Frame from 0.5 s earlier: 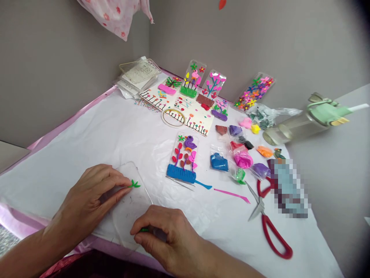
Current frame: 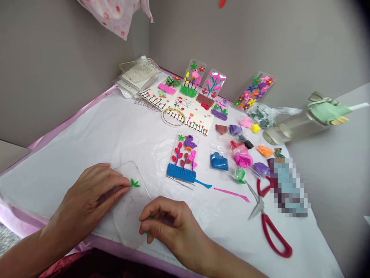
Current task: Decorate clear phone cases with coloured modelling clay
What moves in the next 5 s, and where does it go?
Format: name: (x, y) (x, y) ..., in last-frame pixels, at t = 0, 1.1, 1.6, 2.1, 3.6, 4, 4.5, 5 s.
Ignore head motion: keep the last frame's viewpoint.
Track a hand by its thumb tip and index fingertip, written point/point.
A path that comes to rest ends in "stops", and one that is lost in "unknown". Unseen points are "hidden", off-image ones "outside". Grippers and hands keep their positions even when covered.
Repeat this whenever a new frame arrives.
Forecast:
green clay flower: (134, 184) (134, 184) (134, 184) (134, 184) (134, 184) (134, 184) (134, 184) (145, 186)
lump of green clay: (147, 225) (151, 211) (160, 206) (167, 201) hidden hidden hidden hidden
small green clay petal: hidden hidden hidden (115, 215) (133, 192) (135, 192) (138, 191) (142, 189)
left hand: (125, 191)/(129, 188) (142, 217)/(150, 212) (139, 211)/(139, 217) (112, 218)/(120, 212) (130, 192)/(129, 197) (130, 191)/(121, 207) (133, 194)/(139, 192) (138, 189)/(140, 192)
right hand: (134, 232)/(140, 226) (142, 223)/(153, 212) (147, 234)/(143, 238) (164, 202)/(156, 203) (146, 223)/(138, 225) stops

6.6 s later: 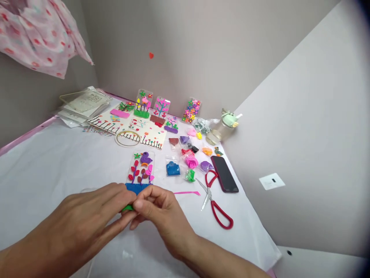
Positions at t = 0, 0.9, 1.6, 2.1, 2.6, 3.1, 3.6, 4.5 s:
bag of green clay: (190, 175) (179, 179) (172, 186) (181, 186) (181, 186) hidden hidden hidden
bag of red clay: (186, 152) (186, 152) (186, 152) (186, 152) (186, 153) (163, 162) (147, 172) (146, 173)
left hand: (129, 211)/(131, 215) (173, 177)/(179, 182) (170, 192)/(175, 196) (140, 171)/(149, 164) (113, 150)/(119, 148) (128, 171)/(135, 168) (129, 172)/(136, 168) (130, 171)/(127, 178)
right hand: (132, 206)/(135, 209) (180, 186)/(178, 166) (174, 195)/(172, 172) (193, 166)/(188, 159) (188, 159)/(181, 150) (163, 165)/(159, 153) (147, 178)/(140, 166) (146, 177)/(141, 168)

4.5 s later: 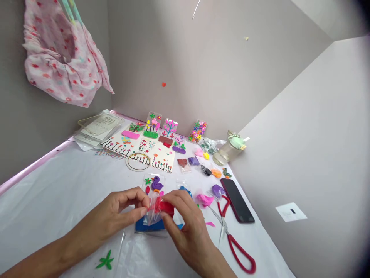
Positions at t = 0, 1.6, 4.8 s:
bag of red clay: (164, 206) (163, 203) (199, 177)
right hand: (164, 212)/(160, 202) (165, 211)/(163, 199) (129, 269)/(120, 272)

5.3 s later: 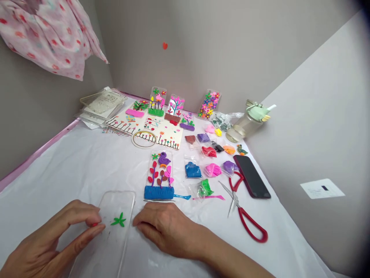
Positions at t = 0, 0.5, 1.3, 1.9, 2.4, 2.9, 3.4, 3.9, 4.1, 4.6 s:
green clay flower: (119, 221) (119, 221) (119, 221) (119, 221) (119, 221) (119, 221) (119, 219) (133, 220) (138, 219) (140, 218)
small red clay ball: hidden (105, 223) (120, 219) (122, 219) (121, 219) (120, 220) (119, 221) (133, 221) (139, 221) (141, 220)
right hand: (138, 228)/(132, 230) (139, 227)/(132, 232) (139, 226)/(132, 230) (139, 226)/(133, 229) (139, 227)/(133, 230) (139, 226)/(133, 230) (139, 226)/(133, 229) (138, 214)/(135, 212) (139, 216)/(137, 216) (140, 219)/(142, 214)

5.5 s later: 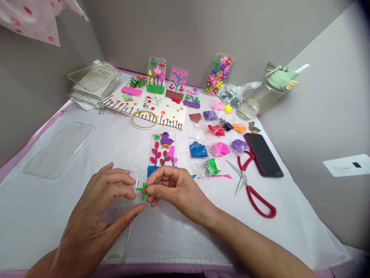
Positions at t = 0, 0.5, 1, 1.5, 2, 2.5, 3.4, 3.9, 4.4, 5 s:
left hand: (138, 201)/(136, 197) (132, 196)/(139, 192) (130, 195)/(137, 192) (132, 197)/(134, 181) (137, 197)/(136, 191) (135, 193)/(136, 183) (135, 194)/(138, 192) (129, 189)/(137, 184) (133, 191)/(135, 185) (131, 189)/(140, 181)
right hand: (142, 193)/(147, 188) (141, 195)/(147, 188) (139, 204)/(146, 185) (137, 204)/(145, 191) (139, 196)/(144, 193) (137, 199)/(143, 195) (142, 189)/(147, 188) (138, 197)/(144, 194) (137, 198)/(144, 193) (136, 205)/(142, 188)

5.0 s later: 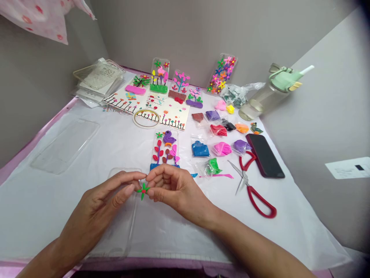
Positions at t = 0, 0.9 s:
left hand: (134, 185)/(143, 178) (142, 194)/(143, 190)

